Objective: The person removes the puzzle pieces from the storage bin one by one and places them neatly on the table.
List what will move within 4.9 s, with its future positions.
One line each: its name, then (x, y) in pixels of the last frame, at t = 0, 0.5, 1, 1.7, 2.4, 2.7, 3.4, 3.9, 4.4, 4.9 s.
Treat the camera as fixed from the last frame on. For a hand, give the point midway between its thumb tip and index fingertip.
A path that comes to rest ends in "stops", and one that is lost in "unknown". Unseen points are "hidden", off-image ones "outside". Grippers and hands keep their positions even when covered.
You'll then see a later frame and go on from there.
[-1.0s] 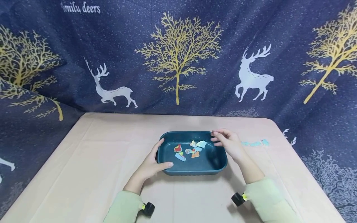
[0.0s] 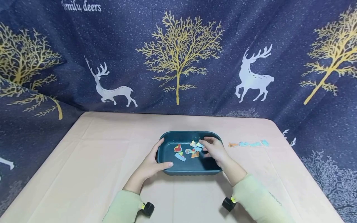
light blue and yellow puzzle piece: (197, 144) (196, 145) (193, 146) (190, 148) (190, 147) (192, 143) (213, 139) (227, 139) (237, 140) (234, 147)
right hand: (202, 139) (201, 141) (198, 142) (193, 151) (195, 149) (197, 145) (216, 137) (231, 136) (241, 137) (240, 143)

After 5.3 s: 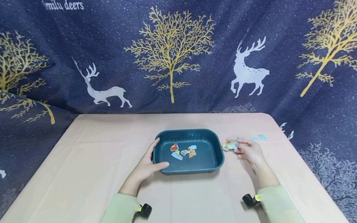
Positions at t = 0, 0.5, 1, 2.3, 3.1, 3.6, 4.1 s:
right hand: (237, 143) (241, 142) (242, 142) (238, 140) (222, 133) (201, 136) (191, 140)

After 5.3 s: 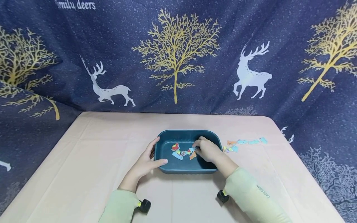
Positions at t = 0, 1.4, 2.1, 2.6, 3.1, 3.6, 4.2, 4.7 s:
light blue, red and grey puzzle piece: (189, 151) (188, 148) (196, 141) (206, 138) (213, 138) (220, 137) (233, 137) (243, 142)
right hand: (193, 149) (194, 147) (202, 137) (212, 133) (220, 134) (227, 133) (241, 134) (250, 139)

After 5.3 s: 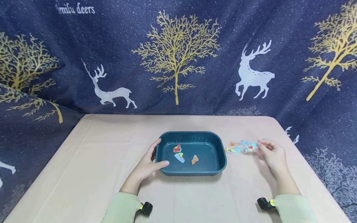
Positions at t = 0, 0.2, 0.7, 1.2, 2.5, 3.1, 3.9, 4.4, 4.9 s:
right hand: (258, 143) (258, 144) (259, 145) (261, 145) (261, 144) (256, 140) (228, 138) (208, 139) (190, 143)

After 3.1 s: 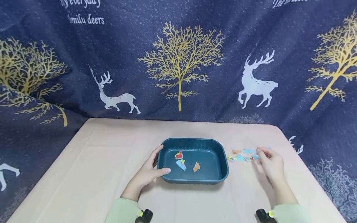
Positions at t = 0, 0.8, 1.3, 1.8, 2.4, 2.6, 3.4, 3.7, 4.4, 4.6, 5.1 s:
red and yellow puzzle piece: (179, 155) (179, 155) (179, 155) (179, 155) (179, 155) (179, 155) (178, 155) (178, 155) (179, 157) (180, 156) (186, 152)
right hand: (259, 148) (230, 145) (210, 146) (193, 150) (179, 150) (178, 152) (178, 154) (178, 154) (180, 155) (180, 154) (186, 150)

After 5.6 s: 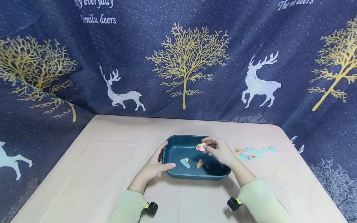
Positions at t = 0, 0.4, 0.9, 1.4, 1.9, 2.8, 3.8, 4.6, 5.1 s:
red and yellow puzzle piece: (201, 147) (211, 145) (226, 144) (237, 145) (249, 143) (267, 149) (268, 154) stops
right hand: (202, 144) (213, 142) (228, 142) (239, 144) (252, 142) (270, 146) (273, 152) (277, 153) (279, 153)

